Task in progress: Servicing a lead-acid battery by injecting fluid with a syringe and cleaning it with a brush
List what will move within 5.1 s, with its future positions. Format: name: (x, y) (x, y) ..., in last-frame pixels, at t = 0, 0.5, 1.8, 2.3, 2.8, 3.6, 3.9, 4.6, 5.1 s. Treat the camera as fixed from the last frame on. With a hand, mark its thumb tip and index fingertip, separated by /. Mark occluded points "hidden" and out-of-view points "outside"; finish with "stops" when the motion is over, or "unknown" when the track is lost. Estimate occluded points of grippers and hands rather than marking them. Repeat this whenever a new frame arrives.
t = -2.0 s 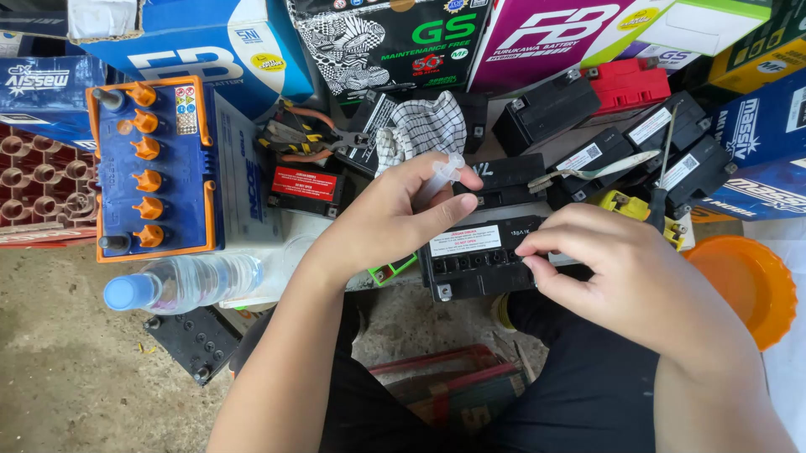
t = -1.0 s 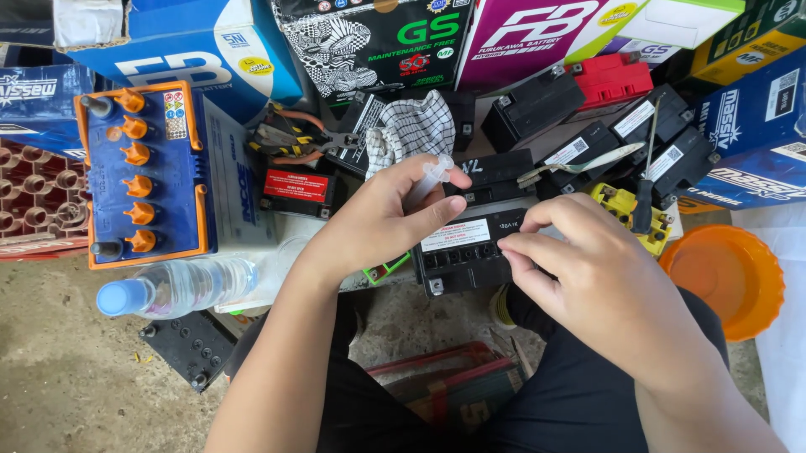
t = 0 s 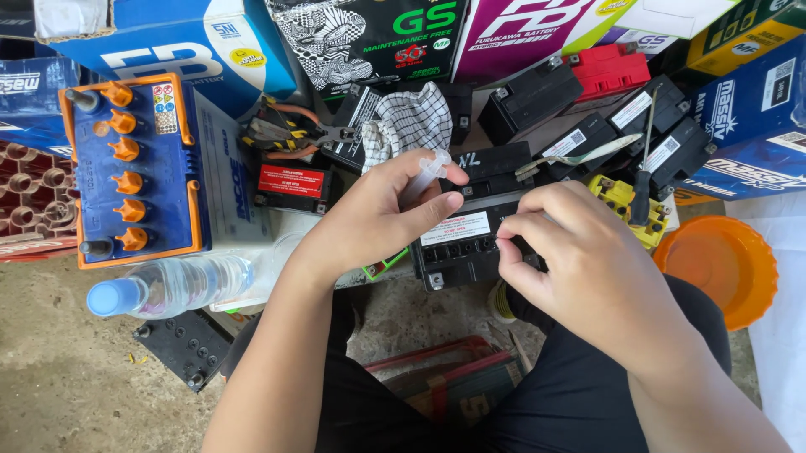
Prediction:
right hand: (508, 246)/(510, 240) (507, 252)/(511, 245) (507, 258)/(511, 244) (512, 254)/(512, 242) (515, 262)/(514, 250) (513, 243)/(509, 233) (515, 247)/(509, 239) (532, 256)/(514, 250) (577, 218)/(555, 208)

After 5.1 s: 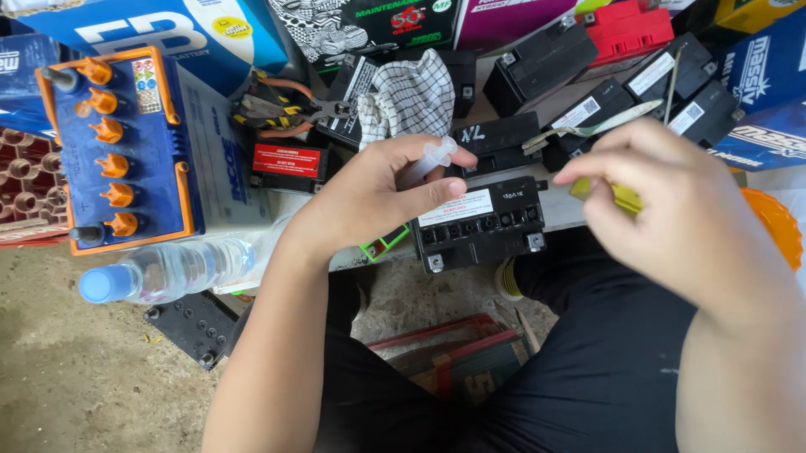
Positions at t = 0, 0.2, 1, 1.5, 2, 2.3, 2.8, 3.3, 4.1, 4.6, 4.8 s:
clear plastic syringe: (427, 162) (429, 158) (430, 157) (432, 158) (430, 160) (428, 160) (429, 161) (399, 125) (372, 176) (355, 208) (364, 238)
black-and-white checkered cloth: (407, 98) (407, 98) (407, 98) (407, 98) (407, 98) (407, 98) (407, 98) (410, 115) (407, 119) (391, 120) (391, 120)
left hand: (461, 190)/(471, 171) (461, 191)/(473, 167) (463, 197)/(473, 166) (463, 197)/(476, 166) (462, 197)/(475, 170) (459, 197)/(472, 168) (460, 199)/(469, 171) (389, 143)/(399, 115) (379, 135)/(395, 132) (336, 207)/(356, 204) (347, 245)/(375, 238)
right hand: (588, 197)/(565, 187) (558, 239)/(550, 229) (533, 214)/(537, 214) (528, 223)/(533, 217) (575, 228)/(570, 211) (506, 247)/(495, 232) (504, 244)/(503, 238) (495, 239)/(492, 223) (490, 239)/(487, 223) (488, 250)/(481, 234) (485, 245)/(479, 229)

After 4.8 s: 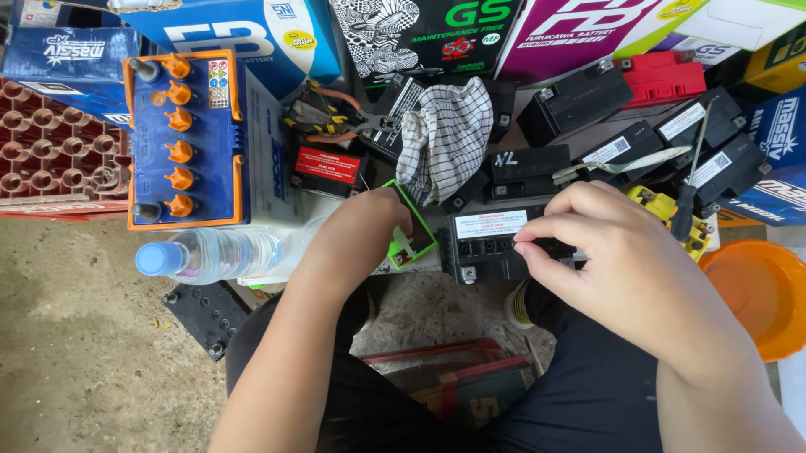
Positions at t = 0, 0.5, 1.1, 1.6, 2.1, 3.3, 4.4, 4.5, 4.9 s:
left hand: (385, 244)/(412, 241) (387, 233)/(416, 220) (446, 218)/(487, 195) (472, 231)/(512, 213) (472, 224)/(508, 208) (479, 200)/(505, 195) (475, 201)/(503, 192) stops
right hand: (529, 255)/(525, 239) (548, 251)/(542, 235) (543, 257)/(545, 245) (544, 257)/(545, 237) (570, 248)/(551, 223) (568, 245)/(559, 243) (544, 237)/(548, 230) (546, 230)/(550, 224) (635, 209)/(649, 200)

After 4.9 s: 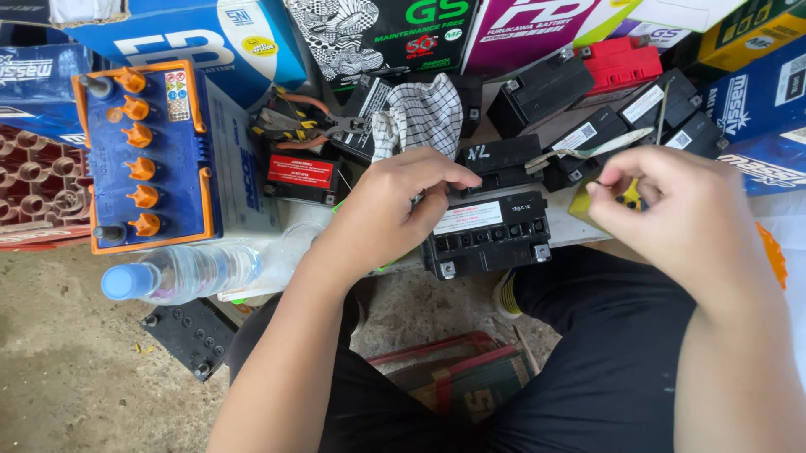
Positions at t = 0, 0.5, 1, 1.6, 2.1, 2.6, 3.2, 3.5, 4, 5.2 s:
black-and-white checkered cloth: (418, 117) (418, 117) (418, 117) (418, 117) (418, 117) (418, 117) (418, 117) (424, 122) (430, 118) (485, 245)
left hand: (438, 198)/(472, 185) (484, 245)/(486, 223) (480, 238)/(482, 223) (463, 248)/(476, 232) (438, 236)/(462, 226) (434, 238)/(458, 225) (423, 214)/(454, 202) (423, 172)/(430, 140) (409, 150)/(427, 133) (438, 296)/(468, 199)
right hand: (599, 192)/(610, 182) (504, 229)/(509, 223) (498, 223)/(499, 214) (499, 226)/(491, 211) (519, 248)/(481, 246) (522, 249)/(487, 240) (530, 235)/(487, 237) (588, 195)/(540, 177) (570, 193)/(539, 164) (514, 280)/(472, 243)

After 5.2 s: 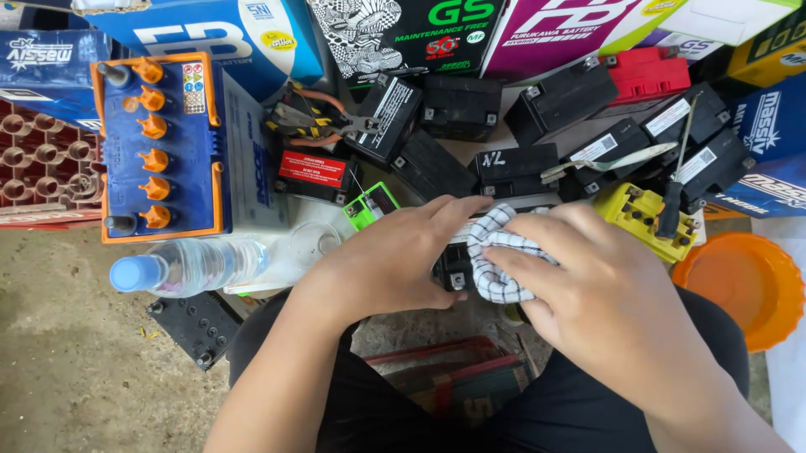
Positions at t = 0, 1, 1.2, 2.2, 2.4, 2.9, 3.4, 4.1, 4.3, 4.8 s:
black-and-white checkered cloth: (506, 254) (637, 155) (570, 104) (202, 101) (219, 113) (248, 147) (201, 135) (290, 99) stops
left hand: (451, 301)/(489, 203) (485, 298)/(497, 173) (500, 222)/(490, 97) (242, 144)/(179, 112) (208, 152)/(198, 116) (240, 155)/(243, 105) (215, 139)/(233, 110) (294, 133)/(271, 67) (311, 141)/(286, 59) (465, 287)/(463, 170)
right hand: (532, 291)/(493, 251) (631, 175)/(659, 113) (581, 129)/(596, 57) (520, 167)/(523, 114) (524, 171)/(526, 122) (535, 165)/(533, 127) (536, 169)/(534, 131) (538, 172)/(536, 132) (547, 176)/(546, 138) (564, 236)/(548, 226)

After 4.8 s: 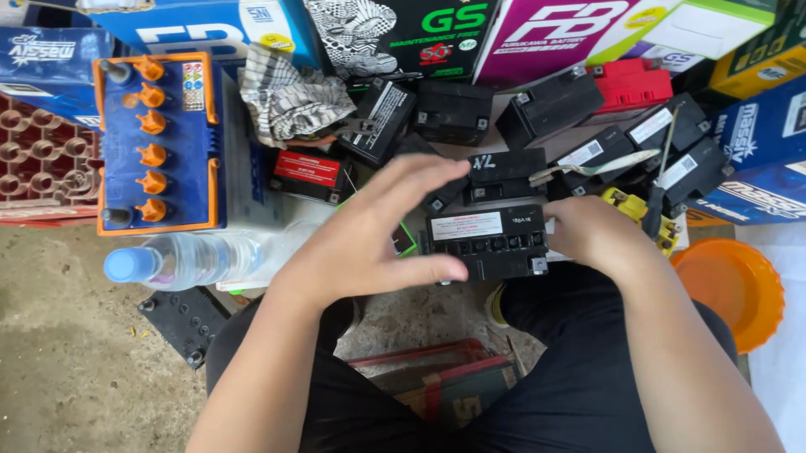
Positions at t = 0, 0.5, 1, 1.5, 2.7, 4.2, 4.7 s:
left hand: (464, 280)/(465, 168) (419, 171)/(430, 150) (421, 189)/(441, 171) (441, 208)/(460, 195) (452, 226)/(476, 195) (454, 225)/(473, 192) (456, 222)/(469, 198)
right hand: (560, 240)/(544, 231) (516, 234)/(519, 224) (571, 212)/(571, 190) (493, 257)/(489, 242) (495, 264)/(482, 242) (496, 263)/(489, 248) (486, 258)/(486, 245)

